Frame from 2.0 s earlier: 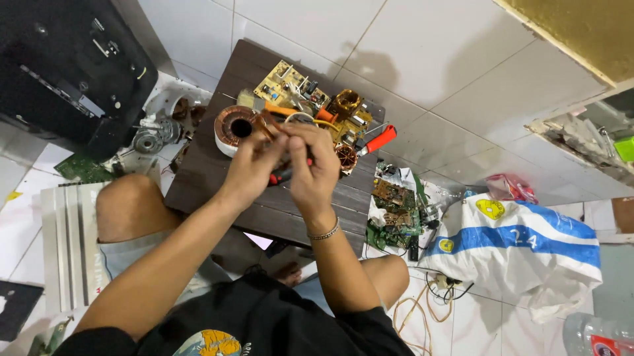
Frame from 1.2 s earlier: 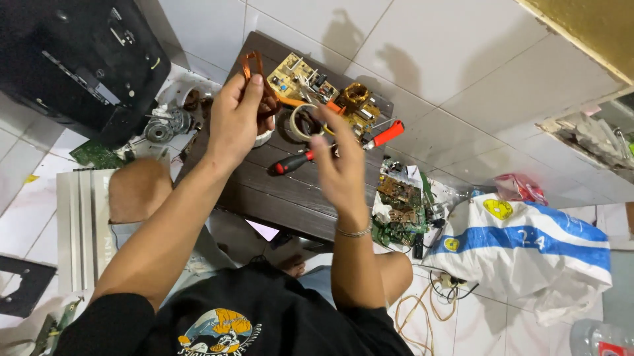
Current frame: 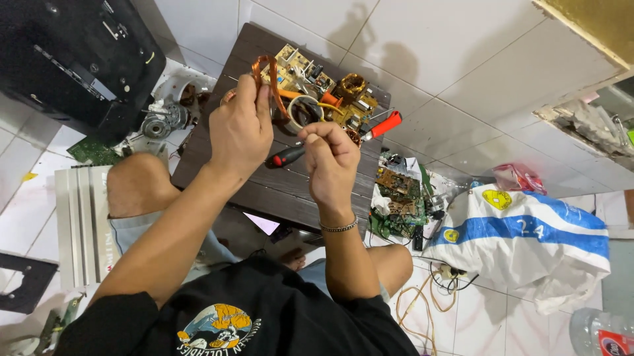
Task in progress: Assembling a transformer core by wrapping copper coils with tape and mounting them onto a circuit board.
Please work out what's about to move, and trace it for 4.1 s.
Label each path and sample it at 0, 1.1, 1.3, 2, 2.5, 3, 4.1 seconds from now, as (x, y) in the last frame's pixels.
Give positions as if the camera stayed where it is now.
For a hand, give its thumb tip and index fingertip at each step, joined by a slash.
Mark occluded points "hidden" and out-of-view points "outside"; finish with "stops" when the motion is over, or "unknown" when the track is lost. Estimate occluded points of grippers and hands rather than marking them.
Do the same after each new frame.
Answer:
oblong copper wire coil: (269, 89) (270, 92) (284, 102) (241, 148) (222, 134) (163, 68) (141, 2)
left hand: (266, 88)/(264, 96) (267, 91)/(268, 103) (278, 95)/(269, 111) (240, 138)/(231, 143) (232, 143)/(233, 126) (143, 60)/(170, 60) (127, 22)/outside
right hand: (312, 138)/(303, 132) (303, 134)/(289, 132) (291, 142)/(277, 143) (357, 148)/(363, 151) (397, 130)/(395, 132) (401, 126)/(393, 125) (391, 118)/(391, 111)

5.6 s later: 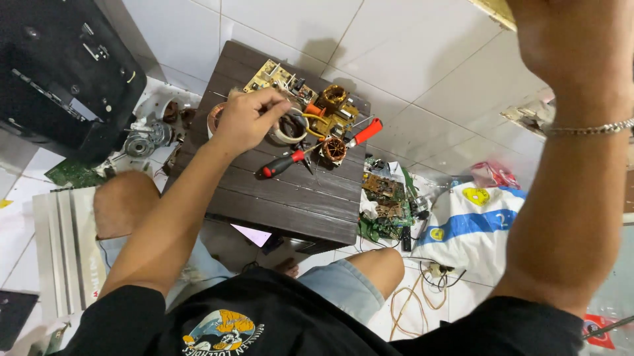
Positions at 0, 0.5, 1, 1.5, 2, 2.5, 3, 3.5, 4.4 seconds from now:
oblong copper wire coil: hidden hidden (238, 96) (261, 101) (277, 116) (278, 121) (277, 115) (262, 110) (264, 110)
left hand: (288, 105)/(285, 115) (240, 84)/(253, 63) (255, 91)/(256, 93) (286, 110)/(285, 94) (289, 128)/(290, 117) (287, 125)/(287, 118) (287, 116)/(292, 113) (273, 104)/(278, 102) (289, 108)/(285, 106)
right hand: outside (522, 95)/(521, 98) (458, 129)/(461, 117) (319, 113)/(309, 113) (325, 114)/(313, 113) (310, 116)/(306, 113) (304, 116)/(308, 111) (310, 106)/(303, 108) (296, 98)/(288, 103)

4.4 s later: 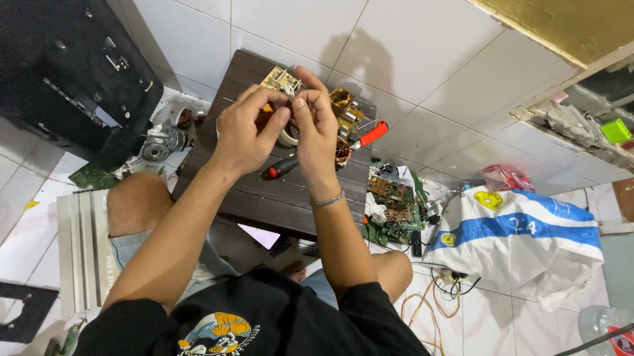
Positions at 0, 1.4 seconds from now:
oblong copper wire coil: (266, 113) (258, 67)
left hand: (290, 110)/(286, 108) (228, 0)/(231, 8)

